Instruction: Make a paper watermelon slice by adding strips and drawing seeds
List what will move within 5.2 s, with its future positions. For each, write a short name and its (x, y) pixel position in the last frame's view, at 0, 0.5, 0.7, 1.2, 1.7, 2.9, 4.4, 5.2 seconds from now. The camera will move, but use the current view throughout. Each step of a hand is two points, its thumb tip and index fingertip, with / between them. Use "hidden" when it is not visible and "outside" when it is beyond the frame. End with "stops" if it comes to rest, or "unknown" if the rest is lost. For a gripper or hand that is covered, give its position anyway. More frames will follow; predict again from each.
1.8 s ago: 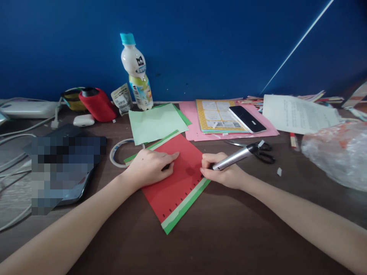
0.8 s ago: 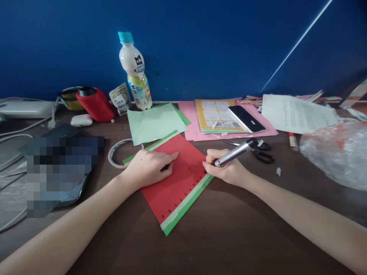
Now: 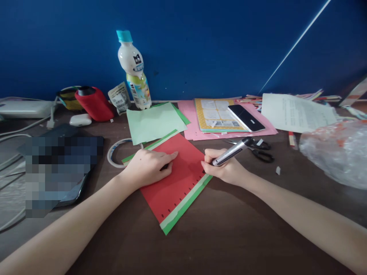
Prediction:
silver marker with black ends: (229, 154) (230, 152) (238, 147) (231, 149) (231, 149) (233, 144) (221, 187) (217, 186)
red paper watermelon with green edge strips: (171, 177) (171, 177) (171, 177) (171, 177) (171, 177) (171, 177) (186, 167) (185, 168)
left hand: (166, 163)/(176, 154) (166, 163)/(176, 154) (167, 163)/(176, 154) (166, 163)/(176, 154) (167, 163)/(176, 155) (167, 163)/(176, 154) (181, 163)/(181, 156) (180, 163)/(181, 157)
right hand: (202, 165)/(216, 168) (202, 166)/(216, 168) (208, 157)/(221, 163) (207, 162)/(218, 165) (207, 161)/(217, 164) (209, 157)/(221, 160) (186, 195)/(201, 196) (185, 199)/(200, 198)

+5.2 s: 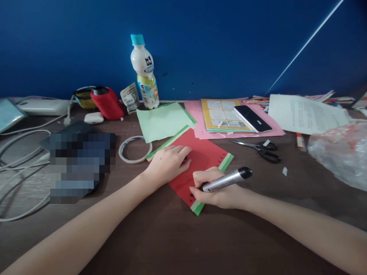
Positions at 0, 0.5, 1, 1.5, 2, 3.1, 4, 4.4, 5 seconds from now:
silver marker with black ends: (224, 182) (225, 181) (228, 171) (227, 173) (227, 174) (230, 167) (234, 160) stops
right hand: (192, 194)/(207, 192) (191, 192)/(205, 192) (197, 183)/(210, 184) (196, 185)/(210, 185) (196, 186)/(209, 186) (200, 178)/(214, 179) (204, 171)/(219, 173) stops

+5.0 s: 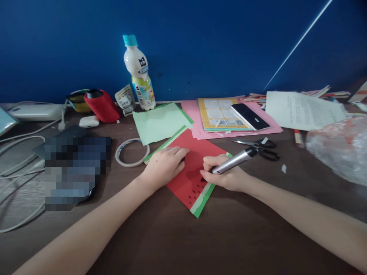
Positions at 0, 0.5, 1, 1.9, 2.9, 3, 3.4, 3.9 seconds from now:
silver marker with black ends: (232, 162) (236, 157) (235, 158) (245, 153) (233, 158) (232, 157) (241, 154) (234, 154)
right hand: (202, 173)/(217, 175) (206, 168)/(221, 170) (206, 169)/(220, 170) (210, 162)/(225, 166) (203, 169)/(216, 170) (203, 169)/(216, 170) (207, 162)/(221, 166) (206, 165)/(220, 166)

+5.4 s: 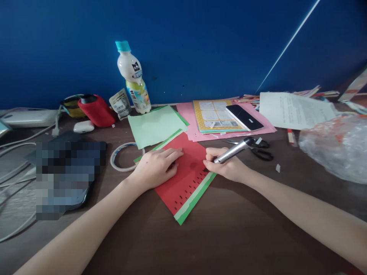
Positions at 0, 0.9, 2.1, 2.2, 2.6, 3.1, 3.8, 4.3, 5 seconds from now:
silver marker with black ends: (231, 153) (235, 146) (238, 141) (234, 143) (233, 144) (233, 144) (237, 137) stops
right hand: (204, 163)/(216, 165) (209, 157)/(220, 161) (212, 155)/(224, 158) (211, 156)/(221, 160) (210, 156)/(221, 159) (209, 156)/(219, 159) (216, 150)/(225, 155) (213, 152)/(223, 155) (213, 151)/(223, 155)

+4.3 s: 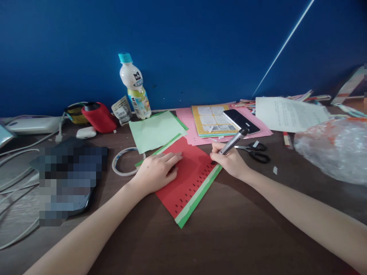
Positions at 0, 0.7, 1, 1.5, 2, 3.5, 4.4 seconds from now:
silver marker with black ends: (232, 143) (233, 142) (241, 142) (233, 143) (234, 143) (219, 161) (227, 185)
red paper watermelon with green edge strips: (181, 175) (181, 175) (181, 175) (181, 175) (181, 175) (183, 187) (186, 178)
left hand: (174, 168)/(181, 158) (174, 168)/(181, 158) (174, 167)/(181, 158) (174, 167)/(182, 158) (174, 168)/(181, 158) (172, 177)/(185, 170) (180, 196)/(199, 188)
right hand: (212, 156)/(222, 159) (212, 155)/(221, 158) (217, 151)/(224, 156) (214, 153)/(220, 158) (214, 153)/(220, 157) (201, 160)/(191, 149) (207, 170)/(195, 170)

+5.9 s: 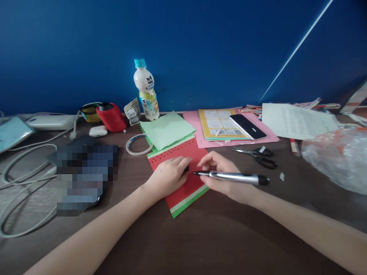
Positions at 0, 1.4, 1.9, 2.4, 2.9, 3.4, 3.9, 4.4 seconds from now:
silver marker with black ends: (232, 177) (204, 184) (203, 185) (204, 185) (211, 173) (208, 179) stops
right hand: (203, 177)/(201, 172) (182, 196)/(193, 196) (180, 195)/(192, 195) (180, 194)/(192, 195) (186, 184)/(196, 187) (188, 190)/(199, 191) stops

